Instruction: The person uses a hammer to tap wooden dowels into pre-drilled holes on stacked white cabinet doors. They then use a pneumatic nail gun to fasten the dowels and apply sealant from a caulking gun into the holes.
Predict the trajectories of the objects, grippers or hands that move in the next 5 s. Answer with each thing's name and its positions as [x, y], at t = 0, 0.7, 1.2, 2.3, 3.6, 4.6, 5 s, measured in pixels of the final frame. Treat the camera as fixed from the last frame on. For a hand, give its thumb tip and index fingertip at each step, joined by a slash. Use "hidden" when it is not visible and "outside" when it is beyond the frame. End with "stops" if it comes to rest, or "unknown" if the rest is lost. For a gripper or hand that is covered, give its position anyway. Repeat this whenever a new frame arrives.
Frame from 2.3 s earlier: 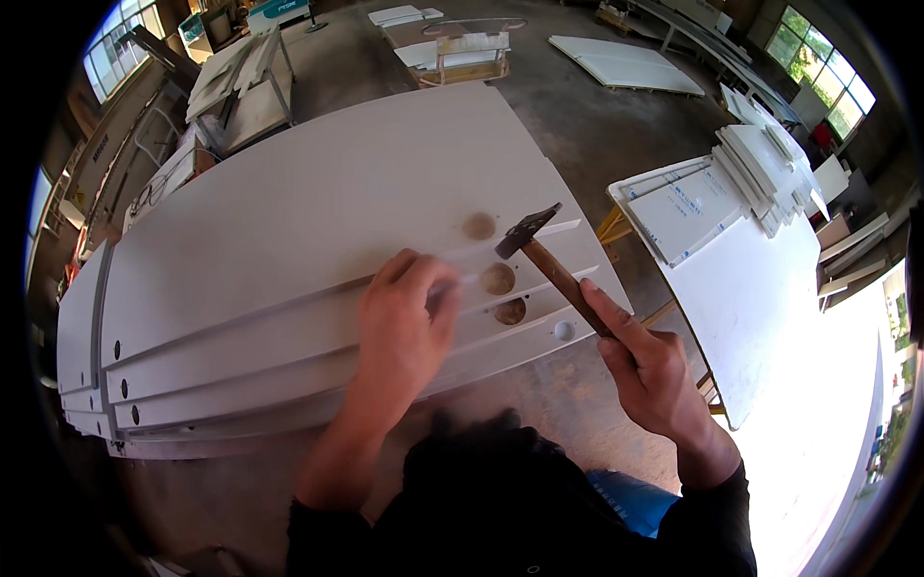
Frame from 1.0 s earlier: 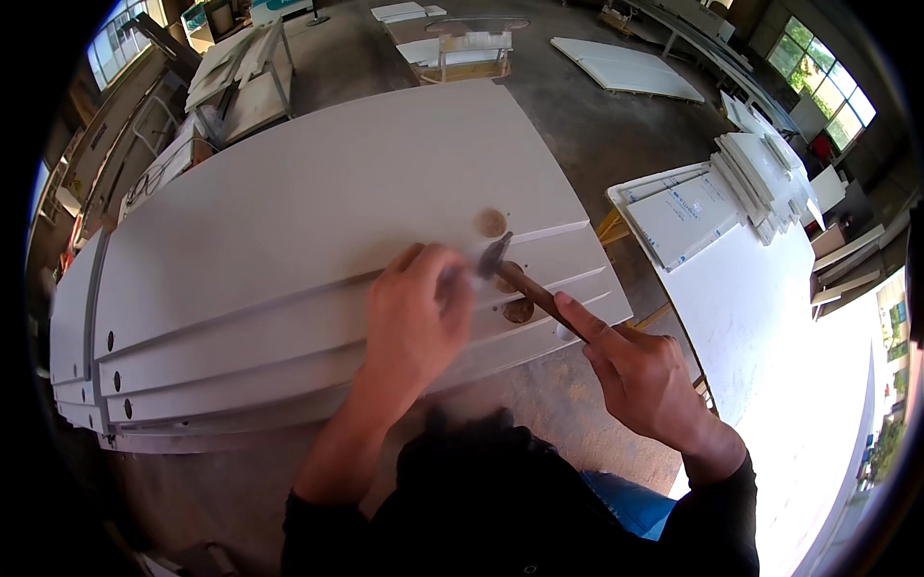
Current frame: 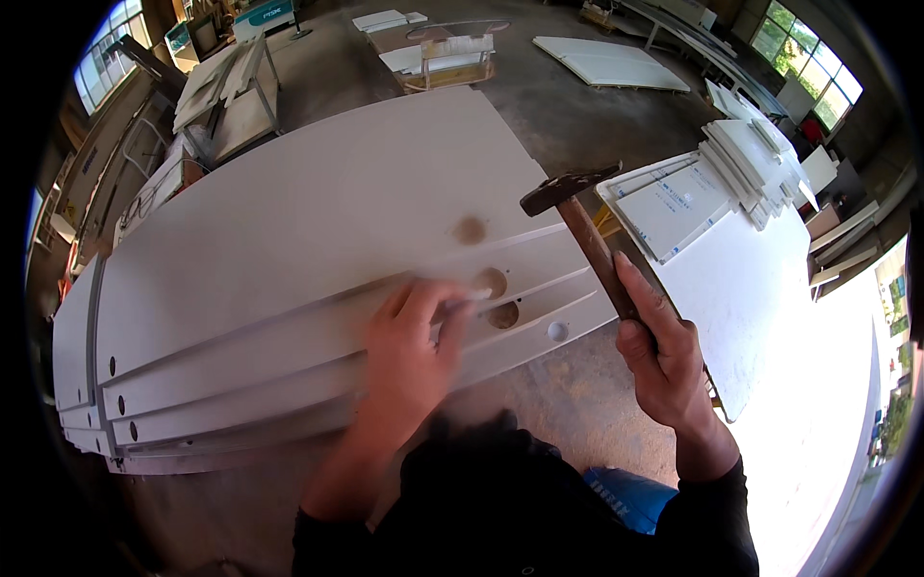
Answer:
wooden-handled hammer: [586, 238] [607, 214] [593, 213] [577, 205] [565, 278] stops
white cabinet door with hinge holes: [303, 209] [304, 199] [291, 206] [290, 198] [292, 190] stops
white cabinet door with hinge holes: [300, 339] [306, 319] [305, 323] [307, 298] stops
white cabinet door with hinge holes: [303, 387] [309, 367] [313, 369] [315, 349] [315, 358] stops
left hand: [454, 298]/[454, 295] [445, 272]/[441, 264] [437, 238]/[433, 232] [481, 270]/[477, 268] [496, 283]/[495, 281] [489, 282]/[492, 280] [456, 297]/[457, 293]
right hand: [623, 322]/[616, 261] [577, 285]/[594, 248] [562, 269]/[572, 253] [582, 252]/[588, 258] [619, 336]/[603, 289] [614, 343]/[598, 292] [619, 344]/[600, 296]

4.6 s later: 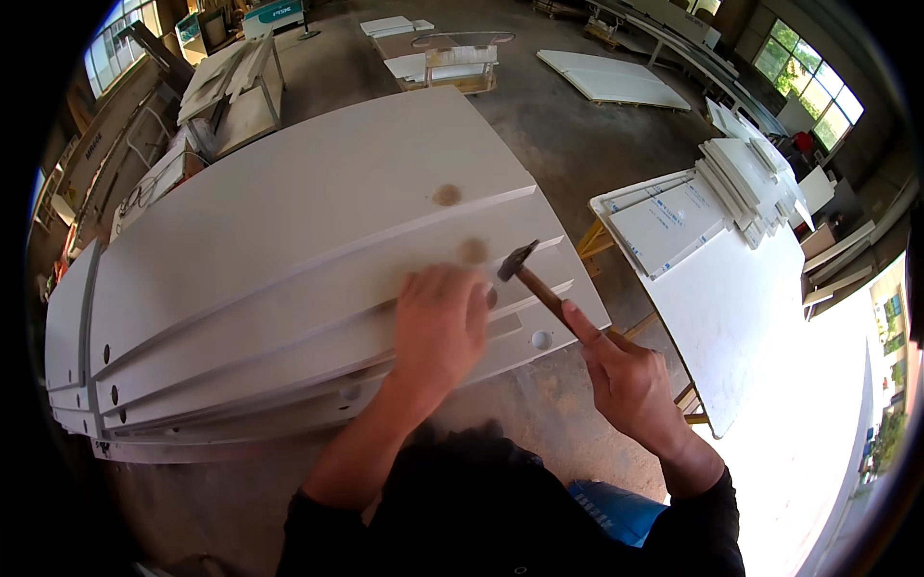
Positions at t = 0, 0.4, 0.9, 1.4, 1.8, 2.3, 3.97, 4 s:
wooden-handled hammer: [543, 291] [528, 283] [517, 289] [494, 284] [482, 292] [467, 310] [292, 511] [283, 515]
left hand: [473, 288]/[475, 286] [441, 301]/[441, 297] [440, 305]/[441, 301] [440, 308]/[439, 305] [442, 308]/[436, 303] [432, 302]/[432, 293] [362, 480]/[370, 471] [357, 486]/[362, 477]
right hand: [593, 351]/[577, 301] [598, 353]/[578, 304] [584, 360]/[568, 310] [571, 364]/[552, 312] [570, 366]/[547, 313] [570, 369]/[541, 322] [366, 483]/[355, 472] [355, 488]/[342, 475]

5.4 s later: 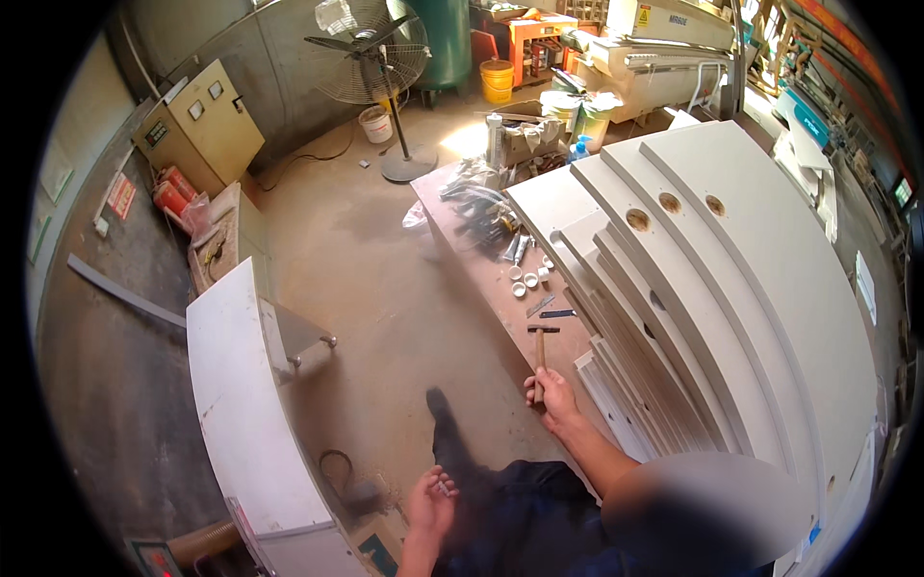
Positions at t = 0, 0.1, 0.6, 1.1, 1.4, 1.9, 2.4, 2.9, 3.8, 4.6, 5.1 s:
wooden-handled hammer: [540, 361] [540, 336] [545, 303] [544, 335] [551, 331] stops
handful of small white dowels: [442, 489] [423, 458] [373, 316] [424, 252] hidden hidden hidden hidden hidden hidden hidden
left hand: [434, 479]/[436, 470] [415, 444]/[419, 436] [369, 306]/[376, 302] [422, 256]/[429, 249] [461, 249]/[468, 249] [531, 284]/[546, 284] [445, 264]/[444, 267] [420, 243]/[424, 243] [496, 251]/[514, 228] [462, 379]/[467, 374] [561, 480]/[560, 475]
right hand: [540, 368]/[533, 380] [548, 347]/[536, 358] [557, 337]/[552, 342] [532, 391]/[547, 396] [453, 410]/[459, 415] [366, 389]/[369, 397] [379, 380]/[384, 388] [385, 371]/[390, 374] [355, 388]/[356, 398] [414, 544]/[408, 559] outside

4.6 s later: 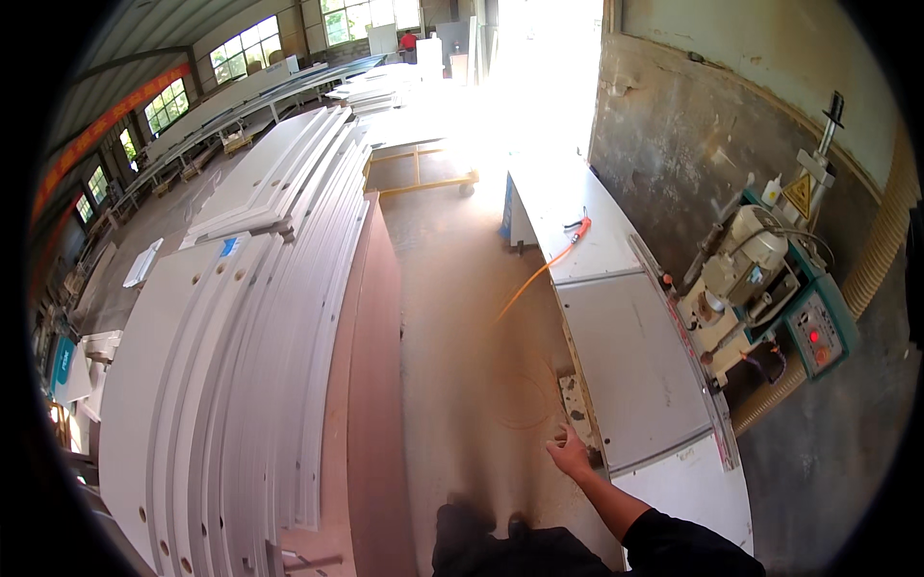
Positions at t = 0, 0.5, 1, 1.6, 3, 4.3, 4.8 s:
orange air gun with hose: [580, 229] [580, 229] [593, 240] [518, 143] [341, 86] [279, 144] [268, 145]
left hand: [435, 570]/[430, 571] [401, 445]/[401, 448] [393, 347]/[392, 352] [395, 283]/[393, 286] [296, 161]/[279, 154] [298, 167]/[278, 172] [297, 173]/[274, 172]
right hand: [548, 447]/[563, 428] [556, 302]/[581, 296] [572, 255]/[599, 262] [514, 158]/[515, 159] [353, 91]/[360, 86] [296, 131]/[292, 133] [288, 127]/[286, 127]

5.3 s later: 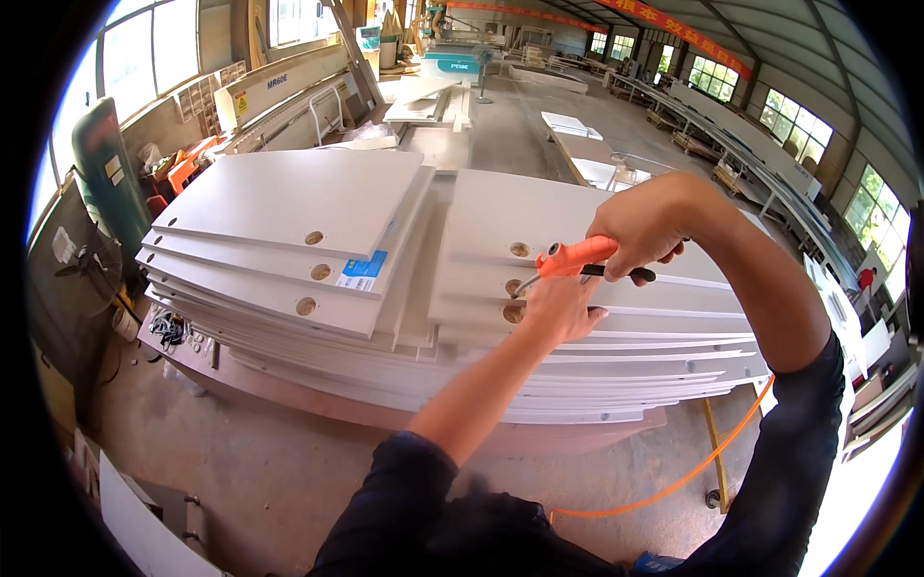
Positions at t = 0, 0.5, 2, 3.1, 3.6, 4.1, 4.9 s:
orange air gun with hose: [575, 257] [579, 223] [356, 224] [109, 207] [85, 236] [142, 232] outside
left hand: [602, 313]/[590, 278] [472, 308]/[432, 285] [266, 270]/[259, 235] [259, 252]/[253, 220] [263, 249]/[257, 220] [235, 256]/[243, 226] [226, 259]/[221, 236]
right hand: [618, 275]/[625, 266] [608, 258]/[605, 249] [391, 242]/[395, 226] [188, 199]/[197, 191] [150, 225]/[156, 215] [158, 261]/[172, 240] outside

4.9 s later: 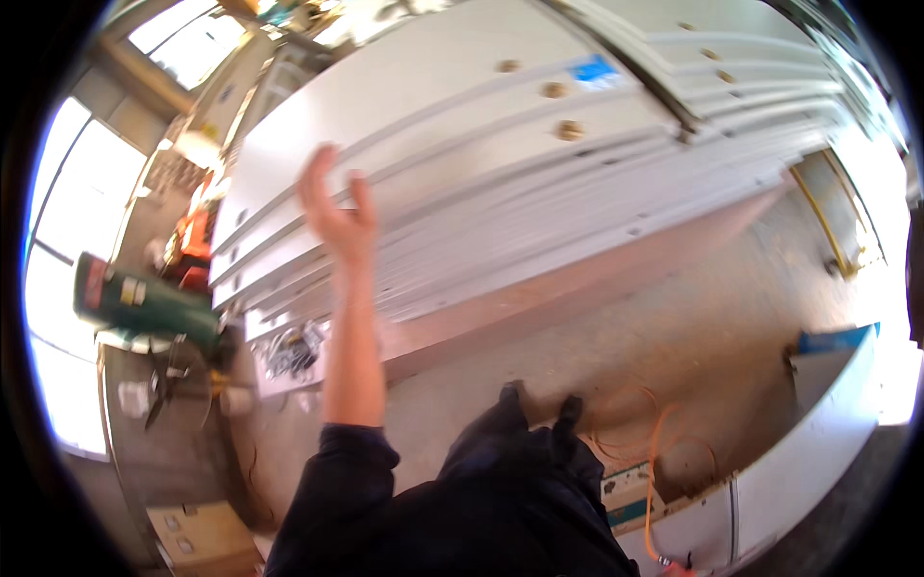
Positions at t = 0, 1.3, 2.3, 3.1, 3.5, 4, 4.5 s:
orange air gun with hose: [676, 568] outside outside outside outside hidden hidden
black smartphone: hidden hidden [407, 426] [349, 408] [346, 408] [421, 410] [491, 465]
left hand: [366, 182]/[343, 160] [389, 458]/[391, 462] [391, 440]/[395, 443] [393, 456]/[397, 457] [394, 451]/[398, 452] [393, 451]/[398, 452] [362, 418]/[364, 417]
right hand: [696, 547]/[699, 545] [475, 465]/[472, 453] [395, 449]/[398, 420] [366, 398]/[338, 405] [363, 399]/[335, 401] [417, 412]/[426, 406] [481, 469]/[482, 458]

